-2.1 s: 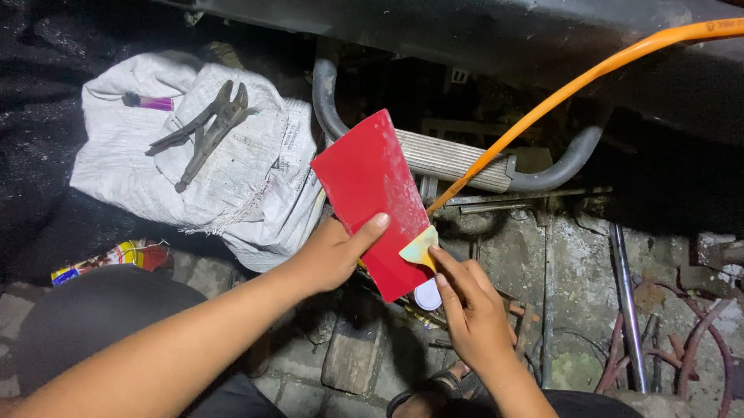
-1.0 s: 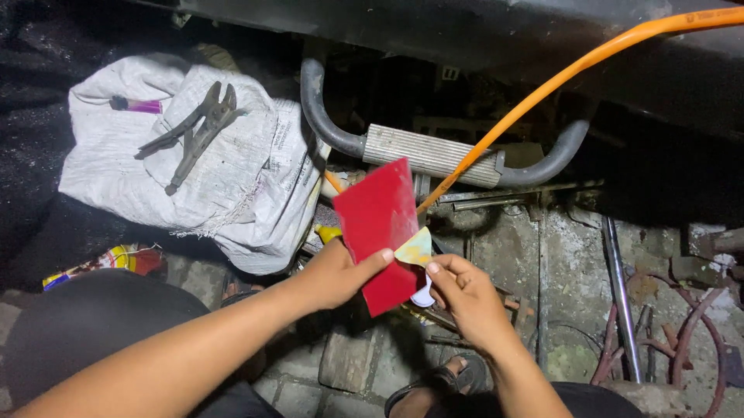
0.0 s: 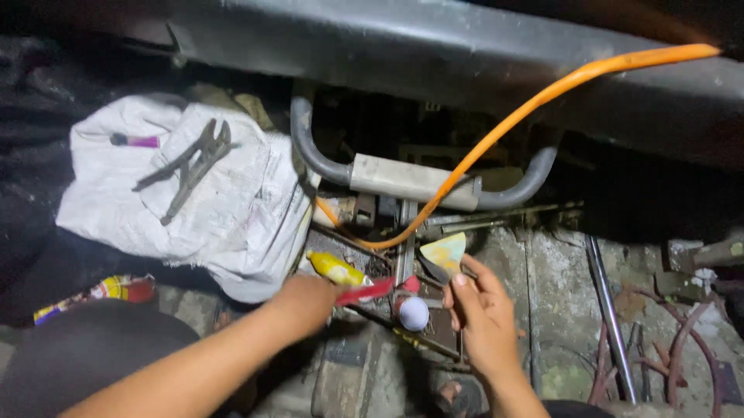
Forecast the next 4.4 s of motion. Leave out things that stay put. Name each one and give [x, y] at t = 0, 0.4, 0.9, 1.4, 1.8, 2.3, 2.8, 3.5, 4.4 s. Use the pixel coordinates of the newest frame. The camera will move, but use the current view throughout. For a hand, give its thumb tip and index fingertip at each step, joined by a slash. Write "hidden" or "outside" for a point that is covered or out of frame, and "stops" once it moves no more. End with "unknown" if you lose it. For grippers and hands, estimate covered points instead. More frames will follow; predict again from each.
red rectangular mixing board: [363, 291] [362, 320] [340, 210] [328, 141] [317, 99] [318, 90] [329, 90] stops
small yellow putty spatula: [449, 259] [438, 262] [448, 233] [497, 140] [540, 33] [545, 2] outside outside outside
left hand: [317, 302]/[349, 285] [328, 342]/[348, 327] [340, 214]/[342, 221] [344, 159]/[354, 181] [333, 115]/[338, 118] [325, 107]/[328, 140] [338, 104]/[345, 98] [341, 103]/[351, 99] [341, 104]/[355, 103]
right hand: [459, 280]/[457, 255] [440, 274]/[434, 251] [451, 245]/[444, 228] [497, 167]/[504, 135] [529, 64]/[547, 33] [532, 43]/[554, 1] [534, 42]/outside outside outside

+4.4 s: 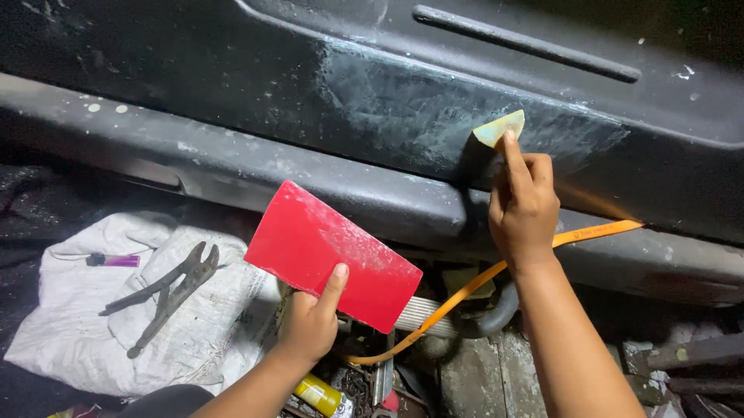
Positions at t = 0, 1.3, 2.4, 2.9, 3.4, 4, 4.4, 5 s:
red rectangular mixing board: [332, 254] [391, 354] [375, 348] [367, 358] [383, 376] [357, 340] [363, 346] [369, 383]
small yellow putty spatula: [502, 134] [423, 368] [406, 370] [413, 384] [469, 375] [403, 376] [402, 374] [458, 353]
left hand: [342, 272]/[352, 261] [397, 374]/[407, 332] [382, 354]/[385, 350] [376, 381]/[381, 353] [336, 397]/[370, 368] [372, 352]/[374, 354] [380, 373]/[371, 383] [375, 392]/[364, 396]
right hand: [508, 176]/[510, 138] [436, 384]/[426, 361] [422, 401]/[417, 370] [422, 405]/[413, 383] [476, 400]/[461, 374] [419, 409]/[409, 377] [417, 392]/[408, 372] [463, 379]/[458, 356]

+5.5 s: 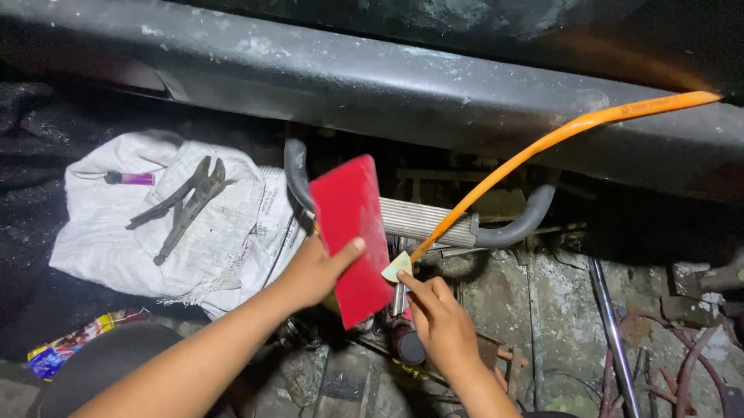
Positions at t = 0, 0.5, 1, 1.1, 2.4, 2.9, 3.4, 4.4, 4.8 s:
red rectangular mixing board: [352, 236] [365, 245] [378, 283] [379, 283] [367, 290] [382, 324] [383, 280] [354, 248] [390, 321]
small yellow putty spatula: [400, 271] [411, 280] [420, 280] [422, 279] [402, 282] [448, 277] [442, 299] [399, 287] [408, 277]
left hand: [362, 239]/[366, 244] [373, 262]/[373, 269] [353, 310]/[378, 282] [350, 309]/[372, 287] [376, 289]/[379, 298] [361, 309]/[382, 298] [313, 243]/[306, 200] [359, 259]/[368, 269] [387, 319]/[397, 324]
right hand: [412, 302]/[401, 273] [423, 297]/[418, 272] [432, 299]/[424, 275] [432, 301]/[426, 273] [414, 311]/[409, 279] [457, 291]/[429, 306] [417, 319]/[412, 295] [411, 315]/[403, 286] [422, 307]/[414, 277]

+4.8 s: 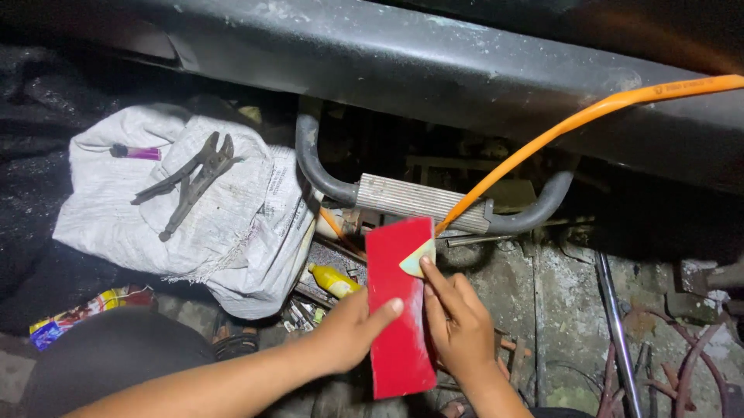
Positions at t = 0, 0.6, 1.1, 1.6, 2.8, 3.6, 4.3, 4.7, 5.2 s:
red rectangular mixing board: [401, 304] [388, 267] [392, 280] [393, 280] [398, 292] [393, 292] [393, 284] [396, 290] [409, 337]
small yellow putty spatula: [421, 261] [424, 269] [423, 273] [423, 273] [432, 272] [465, 266] [441, 272] [443, 274] [469, 260]
left hand: [399, 302]/[408, 308] [390, 279]/[398, 291] [391, 295]/[393, 309] [393, 298]/[392, 316] [399, 310]/[396, 325] [396, 291]/[403, 295] [394, 292]/[404, 300] [398, 303]/[401, 311] [407, 350]/[394, 351]
right hand: [433, 292]/[427, 261] [435, 300]/[431, 267] [430, 304]/[429, 274] [430, 304]/[430, 274] [437, 303]/[437, 272] [468, 287]/[473, 261] [449, 289]/[438, 289] [450, 291]/[440, 290] [478, 278]/[457, 283]

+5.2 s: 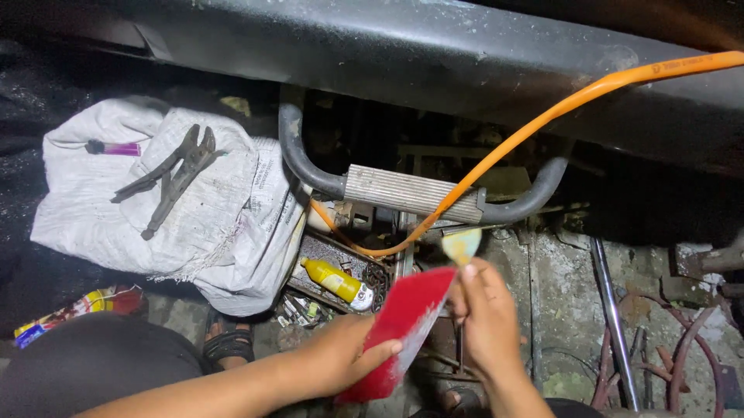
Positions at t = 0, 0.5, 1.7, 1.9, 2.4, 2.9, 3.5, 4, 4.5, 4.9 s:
red rectangular mixing board: [401, 331] [347, 247] [396, 294] [374, 248] [346, 145] [324, 91] [318, 78] [304, 71] [309, 79] [308, 78]
small yellow putty spatula: [462, 250] [432, 266] [499, 230] [491, 230] [569, 61] outside outside outside outside outside
left hand: [399, 344]/[386, 345] [350, 254]/[362, 251] [398, 311]/[384, 328] [382, 261]/[375, 285] [353, 162]/[363, 159] [334, 111]/[350, 106] [331, 102]/[350, 118] [315, 94]/[338, 108] [321, 103]/[344, 114] [320, 105]/[341, 110]
right hand: [470, 268]/[449, 273] [438, 290]/[438, 255] [495, 255]/[505, 227] [490, 260]/[501, 226] [575, 93]/[589, 54] outside outside outside outside [545, 4]/outside

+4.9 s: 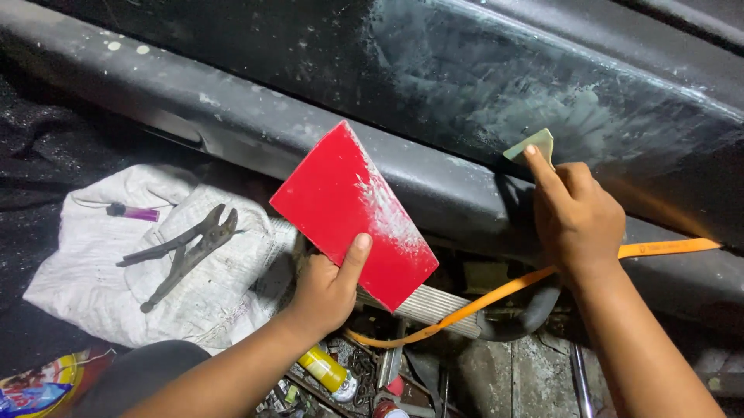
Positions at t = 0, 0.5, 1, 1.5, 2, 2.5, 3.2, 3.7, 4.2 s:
red rectangular mixing board: [355, 215] [347, 216] [345, 227] [339, 244] [388, 323] [409, 359] [358, 291] [367, 342] [367, 353]
small yellow putty spatula: [534, 152] [469, 125] [483, 130] [439, 306] [416, 338] [480, 334] [452, 352] [408, 381] [406, 372]
left hand: [363, 245]/[377, 243] [362, 231]/[370, 253] [361, 240]/[372, 264] [344, 263]/[351, 286] [392, 330]/[376, 365] [409, 365]/[388, 387] [361, 295]/[365, 293] [373, 352]/[381, 366] [373, 350]/[381, 359]
right hand: [557, 183]/[533, 151] [491, 156]/[462, 128] [503, 155]/[470, 138] [441, 343]/[443, 312] [420, 366]/[419, 339] [488, 347]/[475, 341] [455, 375]/[455, 346] [410, 413]/[411, 378] [408, 403]/[406, 370]

